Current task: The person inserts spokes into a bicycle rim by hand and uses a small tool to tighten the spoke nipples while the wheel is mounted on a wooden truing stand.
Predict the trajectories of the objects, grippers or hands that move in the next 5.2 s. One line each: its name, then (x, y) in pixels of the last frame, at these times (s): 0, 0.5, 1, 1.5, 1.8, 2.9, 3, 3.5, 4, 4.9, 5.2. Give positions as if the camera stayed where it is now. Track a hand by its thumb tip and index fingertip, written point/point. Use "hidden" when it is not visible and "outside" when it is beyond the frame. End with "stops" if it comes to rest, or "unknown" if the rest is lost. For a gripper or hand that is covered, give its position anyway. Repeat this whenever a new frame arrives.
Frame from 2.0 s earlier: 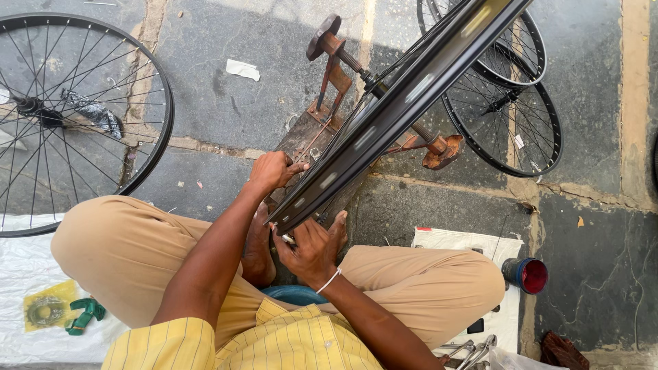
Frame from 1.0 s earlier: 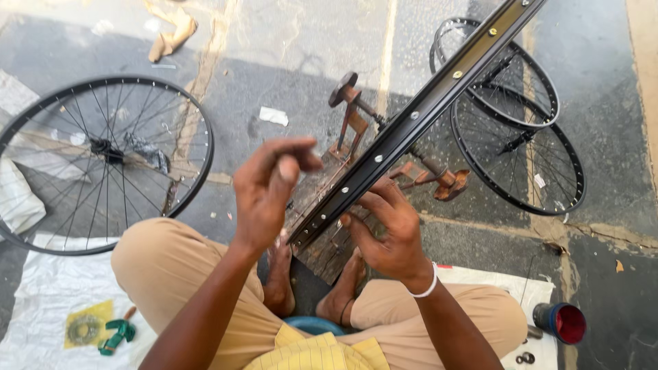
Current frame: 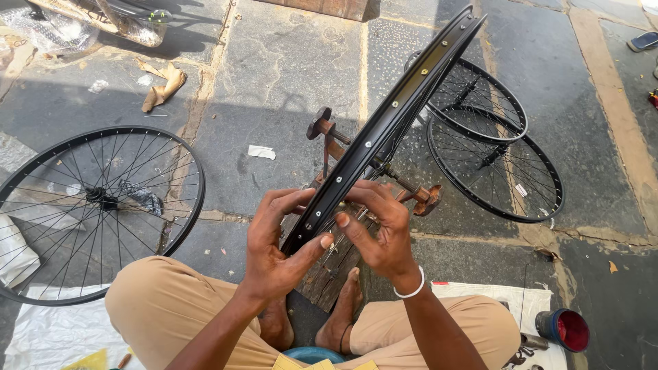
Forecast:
black spoked bicycle wheel: (382, 132) (385, 125) (379, 130) (385, 122) (385, 123) (386, 125) (386, 125) (383, 116) (397, 121) stops
small round silver spoke key: (340, 206) (348, 198) hidden hidden hidden hidden hidden (355, 195) hidden hidden (368, 200)
left hand: (335, 239)/(311, 187) (336, 232)/(314, 180) (332, 232)/(314, 187) (346, 219)/(328, 175) (344, 212)/(320, 172) (337, 227)/(321, 186) (339, 228)/(325, 193) (339, 221)/(330, 175) (345, 217)/(332, 172) (343, 214)/(329, 169) (348, 228)/(329, 163)
right hand: (339, 212)/(341, 194) (341, 210)/(346, 181) (322, 199)/(338, 186) (345, 203)/(343, 162) (330, 186)/(331, 169) (350, 218)/(338, 176) (339, 211)/(327, 186) (333, 196)/(342, 173) (334, 216)/(350, 198) (338, 209)/(354, 186) (357, 198)/(365, 185)

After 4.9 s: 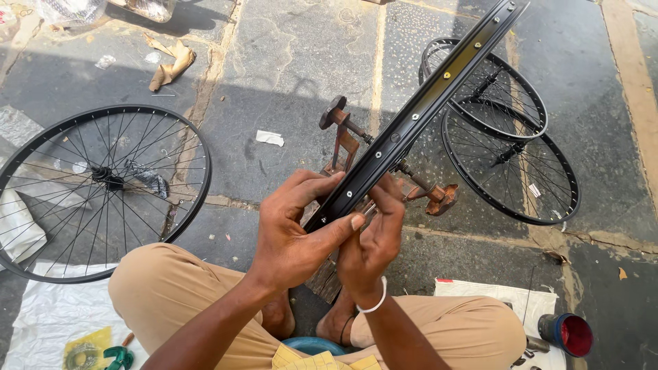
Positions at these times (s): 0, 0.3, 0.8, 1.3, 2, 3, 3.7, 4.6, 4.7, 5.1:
black spoked bicycle wheel: (413, 118) (413, 122) (405, 124) (405, 118) (408, 121) (365, 169) (356, 186) (377, 162) (387, 152) (342, 188)
small round silver spoke key: hidden (383, 204) hidden hidden hidden (352, 244) hidden hidden hidden hidden
left hand: (357, 219)/(344, 170) (363, 235)/(345, 164) (361, 221)/(343, 163) (359, 221)/(342, 177) (367, 220)/(347, 188) (234, 234)/(256, 241) (298, 276)/(293, 261) (380, 171)/(366, 135) (398, 166)/(379, 126) (302, 269)/(295, 260)
right hand: (351, 212)/(369, 189) (371, 202)/(380, 188) (353, 205)/(372, 171) (384, 184)/(352, 172) (376, 187)/(363, 173) (351, 243)/(352, 253) (329, 240)/(344, 262) (333, 245)/(341, 255) (333, 250)/(340, 248) (328, 242)/(343, 264)

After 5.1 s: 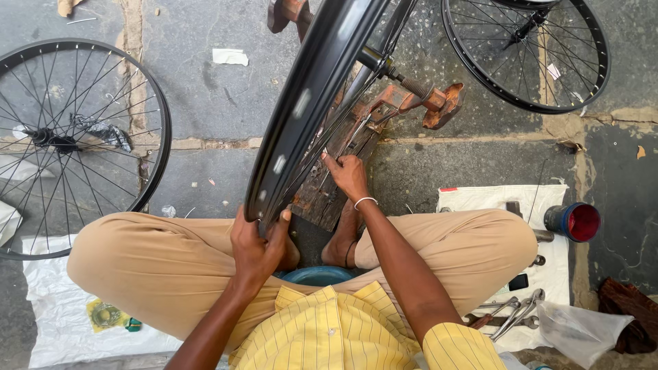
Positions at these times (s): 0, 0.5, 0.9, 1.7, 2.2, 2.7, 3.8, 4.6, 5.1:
black spoked bicycle wheel: (324, 92) (335, 85) (363, 65) (335, 86) (311, 100) (323, 110) (342, 97) (327, 96) (318, 97)
small round silver spoke key: hidden (313, 181) hidden hidden hidden hidden hidden hidden (281, 209)
left hand: (287, 210)/(276, 201) (267, 232)/(239, 198) (297, 225)/(244, 168) (272, 202)/(274, 203) (293, 219)/(274, 197) (275, 229)/(285, 223) (285, 215)/(291, 202) (273, 188)/(275, 178) (271, 210)/(266, 208)
right hand: (324, 155)/(344, 176) (314, 197)/(319, 185) (302, 211)/(283, 170) (274, 258)/(280, 225) (291, 215)/(289, 203) (275, 254)/(279, 239) (289, 229)/(290, 214) (289, 219)/(295, 203) (289, 218)/(295, 201)

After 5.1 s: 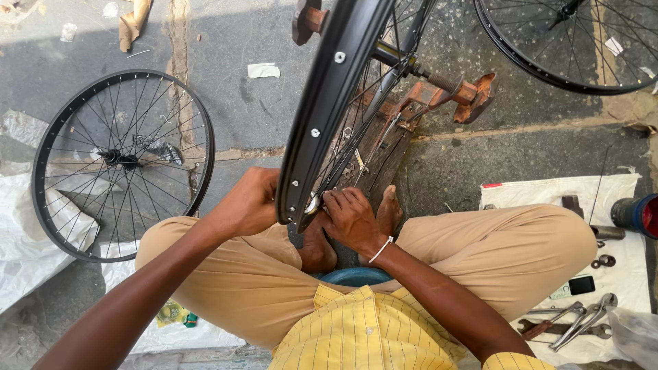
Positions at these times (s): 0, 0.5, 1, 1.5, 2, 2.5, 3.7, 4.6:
black spoked bicycle wheel: (344, 92) (337, 97) (332, 106) (352, 83) (339, 91) (350, 86) (348, 72) (342, 98)
small round silver spoke key: (313, 203) hidden hidden hidden (304, 217) hidden hidden hidden
left hand: (298, 203)/(295, 202) (304, 204)/(305, 203) (320, 217)/(291, 206) (300, 209)/(315, 191) (278, 208)/(288, 204) (304, 215)/(318, 184) (242, 188)/(269, 185) (319, 207)/(314, 200)
right hand: (321, 212)/(325, 195) (322, 217)/(325, 197) (322, 216)/(324, 197) (312, 232)/(319, 221) (315, 222)/(318, 209) (328, 246)/(335, 216) (379, 152)/(386, 163) (354, 148)/(376, 169)

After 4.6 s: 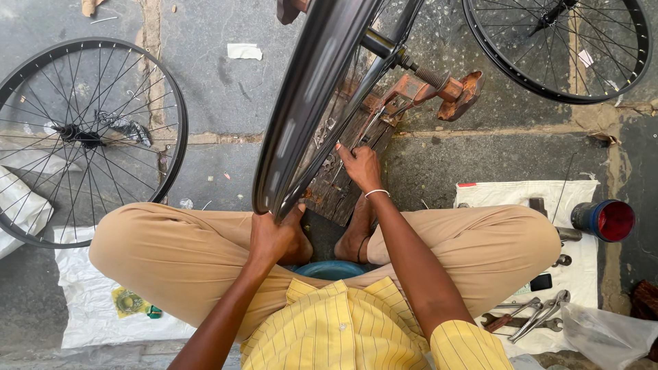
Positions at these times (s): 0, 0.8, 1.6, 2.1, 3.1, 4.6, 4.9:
black spoked bicycle wheel: (329, 92) (331, 91) (356, 51) (334, 82) outside outside (395, 2)
small round silver spoke key: hidden hidden hidden hidden hidden (347, 158) (361, 119)
left hand: (300, 205)/(293, 198) (305, 203)/(298, 200) (338, 136)/(300, 80) (303, 207)/(296, 200) (337, 191)/(301, 135) (347, 188)/(309, 124) (345, 194)/(307, 127)
right hand: (337, 145)/(358, 168) (338, 147)/(358, 169) (343, 150)/(360, 170) (339, 150)/(358, 173) (331, 166)/(299, 120) (342, 161)/(357, 143) (374, 115)/(376, 81)

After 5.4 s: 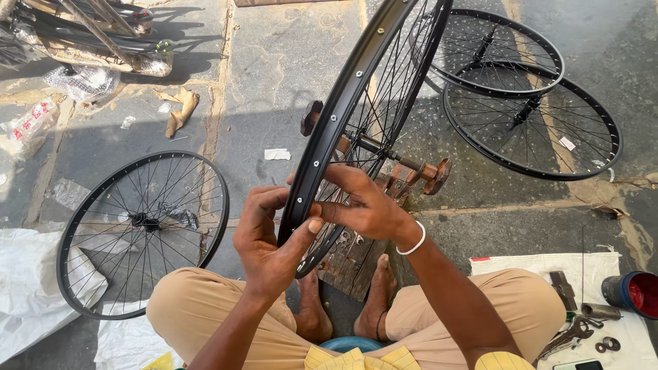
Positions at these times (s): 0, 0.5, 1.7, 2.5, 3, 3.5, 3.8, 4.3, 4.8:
black spoked bicycle wheel: (360, 118) (369, 115) (342, 168) (330, 170) (333, 170) (332, 172) (335, 161) (349, 119) (347, 123)
small round silver spoke key: hidden hidden hidden hidden hidden (359, 243) (318, 245) hidden hidden
left hand: (316, 219)/(297, 192) (330, 220)/(314, 172) (305, 272)/(295, 254) (296, 260)/(283, 252) (300, 262)/(289, 255) (288, 271)/(274, 255) (301, 270)/(285, 237) (311, 237)/(281, 199) (314, 235)/(295, 194)
right hand: (315, 214)/(301, 183) (308, 212)/(324, 193) (342, 229)/(362, 248) (343, 227)/(362, 248) (343, 229)/(361, 249) (345, 237)/(362, 247) (318, 262)/(325, 239) (294, 216)/(297, 188) (317, 211)/(310, 187)

